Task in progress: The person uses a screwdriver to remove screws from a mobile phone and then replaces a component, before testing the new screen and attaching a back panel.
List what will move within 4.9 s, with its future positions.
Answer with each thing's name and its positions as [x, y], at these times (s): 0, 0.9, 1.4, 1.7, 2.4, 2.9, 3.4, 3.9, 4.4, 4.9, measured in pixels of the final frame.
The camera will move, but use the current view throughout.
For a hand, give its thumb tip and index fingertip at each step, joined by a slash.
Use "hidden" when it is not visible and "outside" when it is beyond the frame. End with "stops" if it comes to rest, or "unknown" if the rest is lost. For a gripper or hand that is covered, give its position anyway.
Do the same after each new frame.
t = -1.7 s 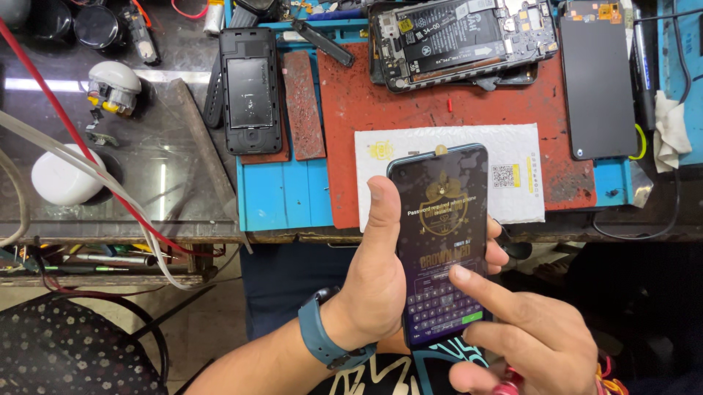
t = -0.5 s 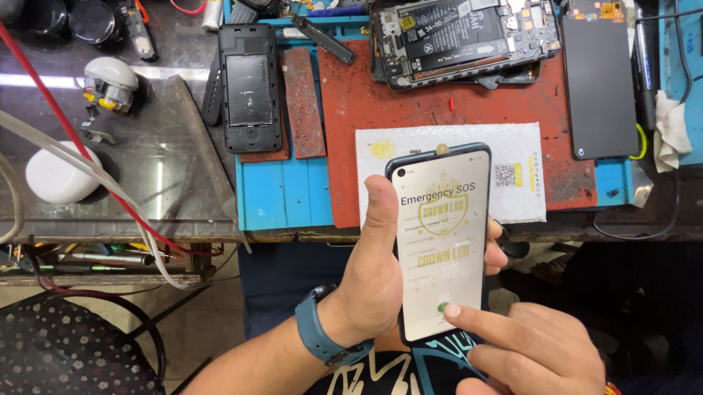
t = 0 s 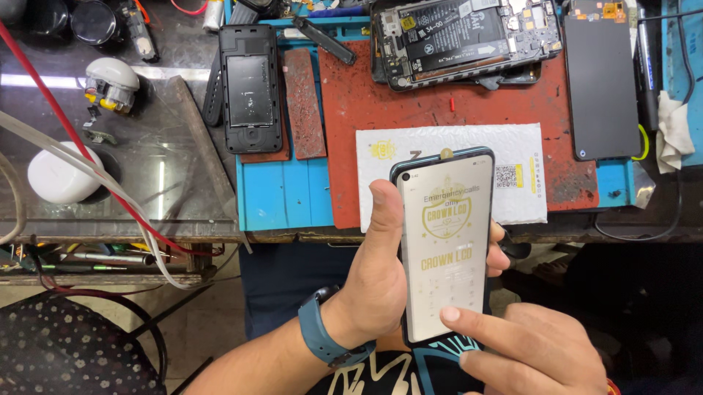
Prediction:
blue smartphone with Crown LCD screen: [445, 247] [440, 244] [437, 243] [437, 244] [432, 241] stops
left hand: [366, 186]/[485, 195] [360, 186]/[481, 193] [356, 187]/[477, 195] [359, 187]/[479, 194] [348, 184]/[474, 187] [351, 187]/[477, 191] [354, 187]/[476, 192] [346, 188]/[473, 195] stops
right hand: [464, 373]/[478, 348] [441, 379]/[465, 342] [445, 380]/[467, 335] [461, 375]/[479, 335] [460, 384]/[476, 338] [437, 386]/[452, 342] [470, 379]/[480, 339] [479, 377]/[491, 370] [485, 374]/[485, 360] [485, 376]/[477, 354]

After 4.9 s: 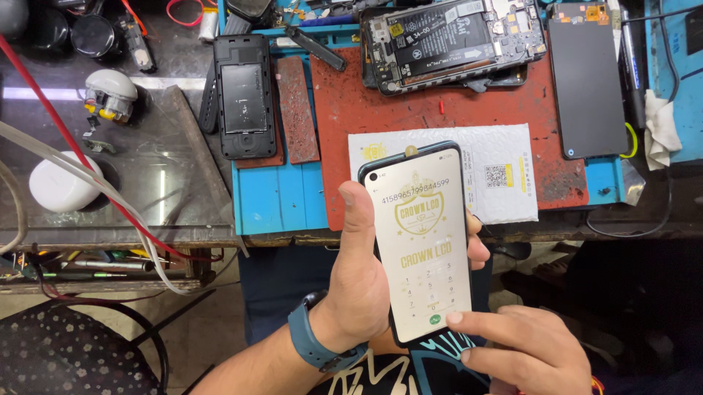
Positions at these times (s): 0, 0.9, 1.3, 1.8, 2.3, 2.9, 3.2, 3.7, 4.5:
blue smartphone with Crown LCD screen: [420, 244] [418, 246] [429, 252] [444, 266] [468, 311] [476, 321] [481, 322] [478, 322] [477, 331]
red precision screwdriver: hidden hidden [530, 315] [512, 317] [629, 297] [596, 321] [601, 325] [587, 335] [593, 340]
left hand: [335, 189]/[463, 192] [333, 191]/[462, 194] [344, 192]/[475, 233] [463, 272]/[474, 252] [488, 326]/[487, 288] [488, 341]/[501, 318] [491, 347]/[500, 325] [487, 342]/[505, 320] [487, 354]/[490, 320]
right hand: [478, 372]/[470, 350] [485, 359]/[488, 339] [481, 310]/[474, 291] [460, 310]/[449, 288] [549, 312]/[533, 262] [502, 318]/[506, 283] [504, 322]/[508, 286] [499, 327]/[498, 291] [510, 323]/[508, 296]

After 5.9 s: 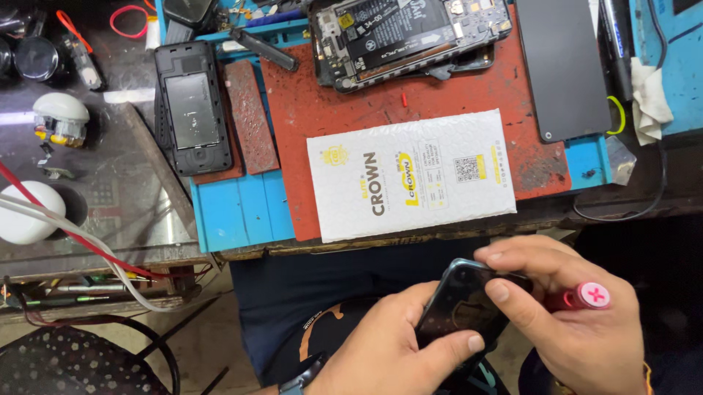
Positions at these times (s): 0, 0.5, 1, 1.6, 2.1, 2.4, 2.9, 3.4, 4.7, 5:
blue smartphone with Crown LCD screen: [464, 316] [462, 340] [492, 350] [517, 354] [525, 352] [503, 336] [462, 326] [455, 319] [471, 342] [455, 342]
red precision screwdriver: [582, 296] [600, 321] [639, 371] [640, 341] [652, 360] [631, 326] [569, 312] [560, 310] [600, 331] [569, 333]
left hand: [474, 347]/[479, 306] [439, 318]/[495, 285] [481, 378]/[484, 288] [490, 355]/[485, 287] [482, 337]/[493, 274] [518, 359]/[484, 256] [520, 370]/[464, 256] [500, 366]/[459, 254] [481, 390]/[514, 298] [433, 380]/[507, 312]
right hand: [499, 287]/[495, 259] [511, 294]/[505, 277] [534, 326]/[543, 314] [554, 335]/[564, 320] [625, 391]/[596, 331] [584, 384]/[572, 307] [546, 355]/[531, 308] [548, 335]/[528, 302] [543, 353]/[535, 294] [511, 345]/[509, 298]

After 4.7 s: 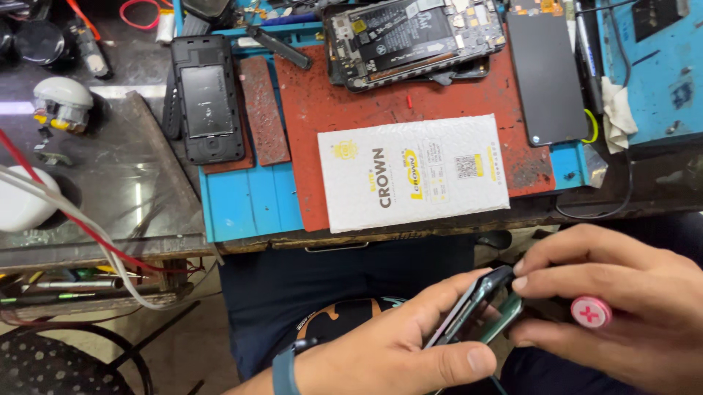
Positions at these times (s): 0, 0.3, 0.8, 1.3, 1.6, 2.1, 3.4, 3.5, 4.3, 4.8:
blue smartphone with Crown LCD screen: [467, 327] [452, 327] [448, 328] [444, 325] [444, 321] [441, 331] [427, 328] [425, 328] [429, 326] [433, 333]
red precision screwdriver: [582, 312] [555, 316] [544, 323] [540, 295] [530, 294] [526, 319] [530, 300] [534, 308] [543, 346] [550, 326]
left hand: [483, 362]/[504, 286] [440, 355]/[499, 298] [454, 372]/[480, 328] [431, 360]/[484, 305] [431, 355]/[487, 306] [449, 358]/[468, 335] [444, 345]/[460, 316] [444, 346]/[461, 315] [436, 333]/[460, 312] [433, 337]/[451, 329]
right hand: [531, 336]/[524, 280] [502, 331]/[500, 285] [483, 318]/[494, 280] [474, 303]/[488, 260] [476, 299]/[482, 258] [473, 337]/[475, 293] [467, 304]/[468, 278] [465, 304]/[467, 282] [479, 325]/[472, 300] [476, 317]/[483, 277]

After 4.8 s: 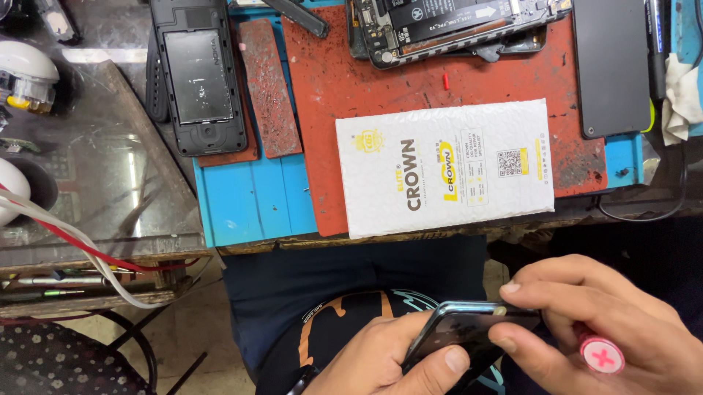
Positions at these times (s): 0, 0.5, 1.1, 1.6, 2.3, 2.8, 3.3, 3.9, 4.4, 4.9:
blue smartphone with Crown LCD screen: [456, 347] [451, 343] [442, 333] [463, 320] [468, 163] [480, 146] [475, 151] [469, 177] [460, 192] [513, 182]
white Crown padded packet: [445, 168] [445, 168] [445, 168] [445, 168] [445, 168] [445, 168] [445, 168] [445, 168] [445, 168] [479, 162]
red precision screwdriver: [595, 350] [597, 343] [575, 329] [567, 313] [493, 299] [543, 272] [615, 229] [558, 255] [510, 232] [544, 250]
left hand: [459, 357]/[474, 340] [463, 358]/[473, 326] [450, 331]/[454, 296] [500, 356]/[488, 260] [480, 182]/[494, 118] [486, 179]/[509, 125] [491, 230]/[515, 136] [436, 228]/[459, 143] [446, 240]/[459, 164] [489, 270]/[506, 159]
right hand: [503, 329]/[516, 288] [501, 322]/[512, 288] [489, 334]/[496, 300] [501, 317]/[492, 296] [459, 306]/[453, 296] [527, 283]/[506, 273] [599, 254]/[585, 211] [513, 247]/[510, 238] [478, 222]/[475, 250] [507, 223]/[493, 217]

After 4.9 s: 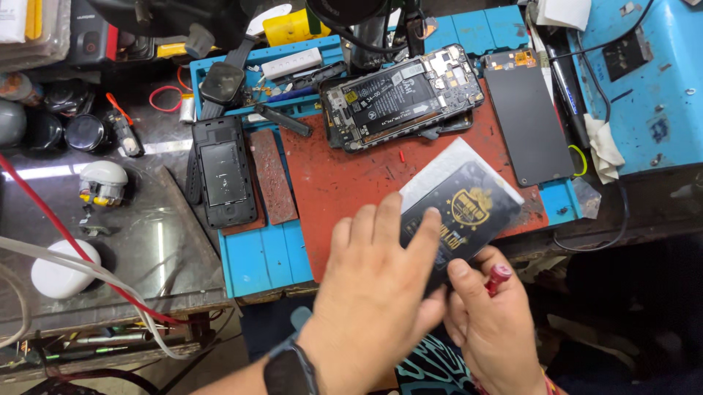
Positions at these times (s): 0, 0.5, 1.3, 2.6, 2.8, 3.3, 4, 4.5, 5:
blue smartphone with Crown LCD screen: [453, 228] [539, 226] [551, 147] [550, 140] stops
white Crown padded packet: [434, 214] [508, 215] [528, 148] stops
red precision screwdriver: [495, 281] [616, 251] [609, 154] [658, 164] [661, 180] [553, 283] [447, 313] [484, 328] [402, 98]
opened phone with exposed battery: [403, 97] [403, 97] [406, 97] [405, 201] [394, 225] [390, 228] [392, 234] [393, 235] [389, 239]
left hand: [440, 300]/[433, 213] [483, 313]/[436, 194] [412, 151]/[402, 71] [393, 252]/[376, 168] [384, 272]/[377, 199] [361, 288]/[352, 216] [354, 294]/[337, 235] [351, 297]/[335, 262] [348, 297]/[331, 253]
right hand: [462, 261]/[454, 257] [555, 249]/[550, 221] [571, 164]/[577, 153] [593, 161]/[624, 132] [595, 178]/[628, 146] [507, 292]/[502, 264] [419, 333]/[412, 301] [459, 353]/[440, 303] [392, 109]/[391, 96]

